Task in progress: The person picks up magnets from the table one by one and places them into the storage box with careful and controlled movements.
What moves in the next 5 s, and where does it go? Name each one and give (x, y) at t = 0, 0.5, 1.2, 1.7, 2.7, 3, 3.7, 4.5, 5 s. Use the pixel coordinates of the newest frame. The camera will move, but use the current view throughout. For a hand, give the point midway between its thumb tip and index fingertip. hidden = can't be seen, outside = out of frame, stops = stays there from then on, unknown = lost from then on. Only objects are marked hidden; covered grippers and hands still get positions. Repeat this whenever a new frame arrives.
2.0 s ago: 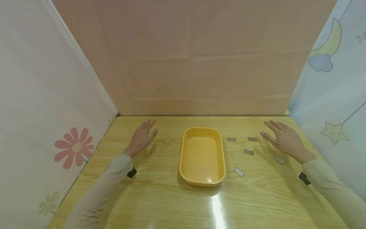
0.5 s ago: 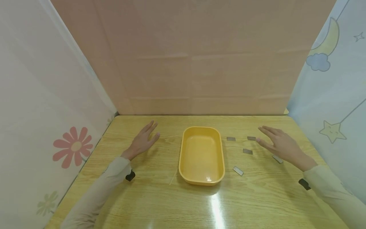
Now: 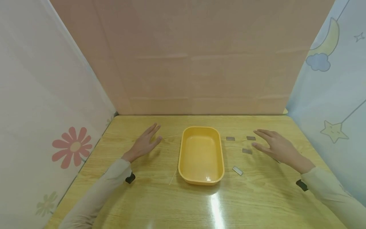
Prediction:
right hand: (259, 140) (254, 146) (249, 152) (245, 158) (240, 165) (240, 168) (238, 173) stops

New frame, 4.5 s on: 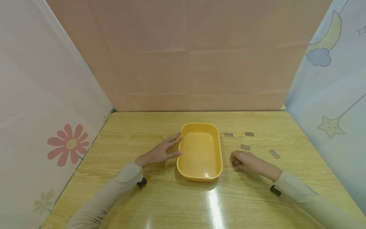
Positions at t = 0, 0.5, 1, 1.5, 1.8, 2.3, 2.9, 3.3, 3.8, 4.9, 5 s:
small rectangular silver magnet: (234, 165) (234, 165) (234, 164) (234, 164) (234, 164) (234, 164) (236, 165) (236, 164) (235, 160) (226, 153) (225, 153)
right hand: (236, 168) (236, 168) (236, 167) (236, 168) (235, 168) (236, 166) (237, 163) (236, 162) (237, 158) (229, 152) (228, 152)

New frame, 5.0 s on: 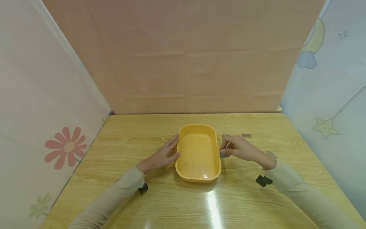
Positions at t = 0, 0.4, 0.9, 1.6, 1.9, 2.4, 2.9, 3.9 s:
small rectangular silver magnet: (222, 154) (216, 154) (209, 157) (202, 162) (200, 165) (194, 167) (189, 171) (187, 170)
right hand: (226, 153) (219, 154) (212, 158) (205, 162) (203, 165) (199, 168) (194, 169) (192, 168)

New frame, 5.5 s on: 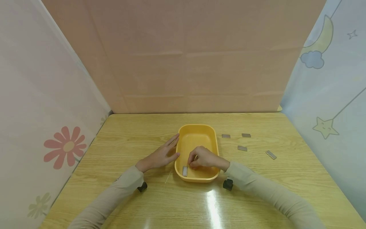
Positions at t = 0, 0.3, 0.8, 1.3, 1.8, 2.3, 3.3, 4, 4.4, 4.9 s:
right hand: (193, 168) (193, 168) (194, 166) (197, 164) (198, 163) (202, 160) (207, 156) (213, 153) (216, 151) (221, 149)

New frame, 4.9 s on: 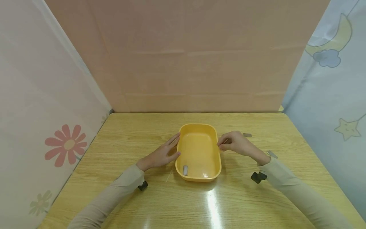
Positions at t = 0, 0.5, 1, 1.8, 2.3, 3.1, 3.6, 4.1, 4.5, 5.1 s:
right hand: (222, 148) (226, 147) (233, 146) (241, 145) (244, 148) stops

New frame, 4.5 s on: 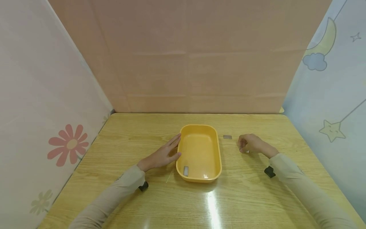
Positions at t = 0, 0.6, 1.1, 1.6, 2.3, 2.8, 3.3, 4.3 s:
small rectangular silver magnet: (245, 150) (245, 151) (247, 152) (247, 152) (246, 153) (244, 152) (241, 152) (234, 151)

